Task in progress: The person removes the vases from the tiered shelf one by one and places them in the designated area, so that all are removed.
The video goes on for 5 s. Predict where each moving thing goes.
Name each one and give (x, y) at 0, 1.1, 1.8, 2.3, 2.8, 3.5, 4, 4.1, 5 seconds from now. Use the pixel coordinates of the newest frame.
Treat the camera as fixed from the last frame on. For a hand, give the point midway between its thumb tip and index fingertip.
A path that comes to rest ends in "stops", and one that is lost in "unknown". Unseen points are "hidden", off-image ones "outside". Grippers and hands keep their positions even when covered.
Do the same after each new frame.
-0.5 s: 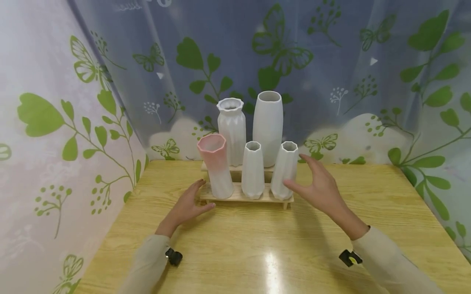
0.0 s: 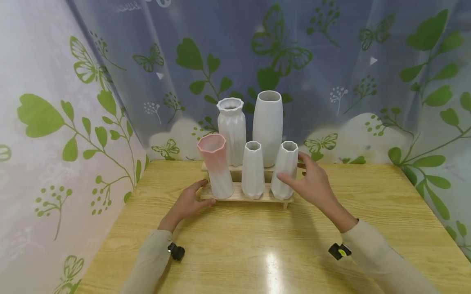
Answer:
small white ribbed vase: (285, 171) (290, 172) (312, 166) (330, 163) (347, 164) (367, 162) (380, 158) (383, 158) (387, 159)
right hand: (284, 161) (286, 166) (308, 159) (326, 157) (341, 158) (361, 157) (373, 154) (375, 152) (380, 152)

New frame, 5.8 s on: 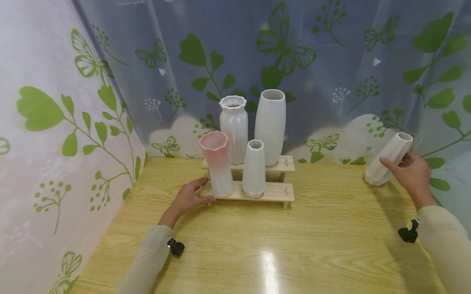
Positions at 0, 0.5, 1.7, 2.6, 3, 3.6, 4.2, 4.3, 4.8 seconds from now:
right hand: (382, 155) (391, 158) (355, 155) (314, 155) (293, 162) (270, 168) (256, 167) (255, 167) (250, 166)

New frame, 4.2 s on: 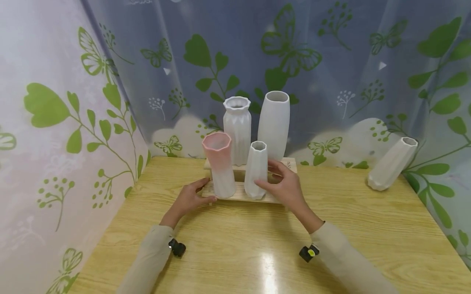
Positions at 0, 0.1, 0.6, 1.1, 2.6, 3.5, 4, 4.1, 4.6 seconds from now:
small white ribbed vase: (256, 170) (256, 170) (256, 170) (257, 171) (281, 170) (301, 170) (320, 168) (324, 168) (340, 169)
right hand: (259, 169) (257, 168) (252, 167) (253, 168) (276, 169) (294, 168) (312, 166) (316, 166) (331, 167)

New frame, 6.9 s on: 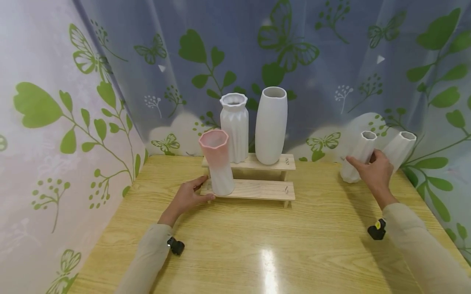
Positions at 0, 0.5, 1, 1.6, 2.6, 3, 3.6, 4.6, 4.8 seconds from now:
right hand: (349, 156) (353, 155) (356, 155) (367, 160) (333, 155) (314, 153) (286, 156) (239, 161) (231, 160)

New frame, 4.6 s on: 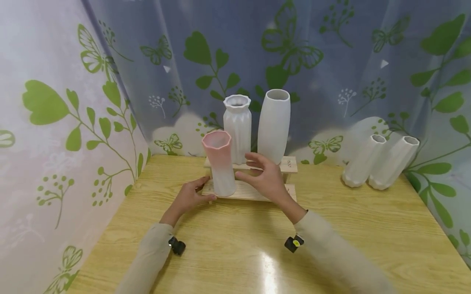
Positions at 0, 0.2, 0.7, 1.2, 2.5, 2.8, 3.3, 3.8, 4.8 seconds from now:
pink and white vase: (221, 163) (221, 163) (221, 163) (220, 164) (228, 165) (234, 166) (245, 169) (260, 172) (294, 172)
right hand: (241, 162) (234, 161) (223, 160) (220, 161) (226, 162) (232, 162) (242, 166) (257, 170) (290, 170)

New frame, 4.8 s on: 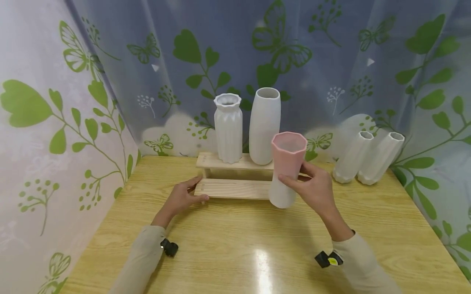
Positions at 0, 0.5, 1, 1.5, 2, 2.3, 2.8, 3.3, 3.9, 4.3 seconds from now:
pink and white vase: (286, 170) (302, 167) (313, 162) (318, 157) (322, 154) stops
right hand: (282, 168) (297, 166) (307, 160) (312, 154) (316, 151) stops

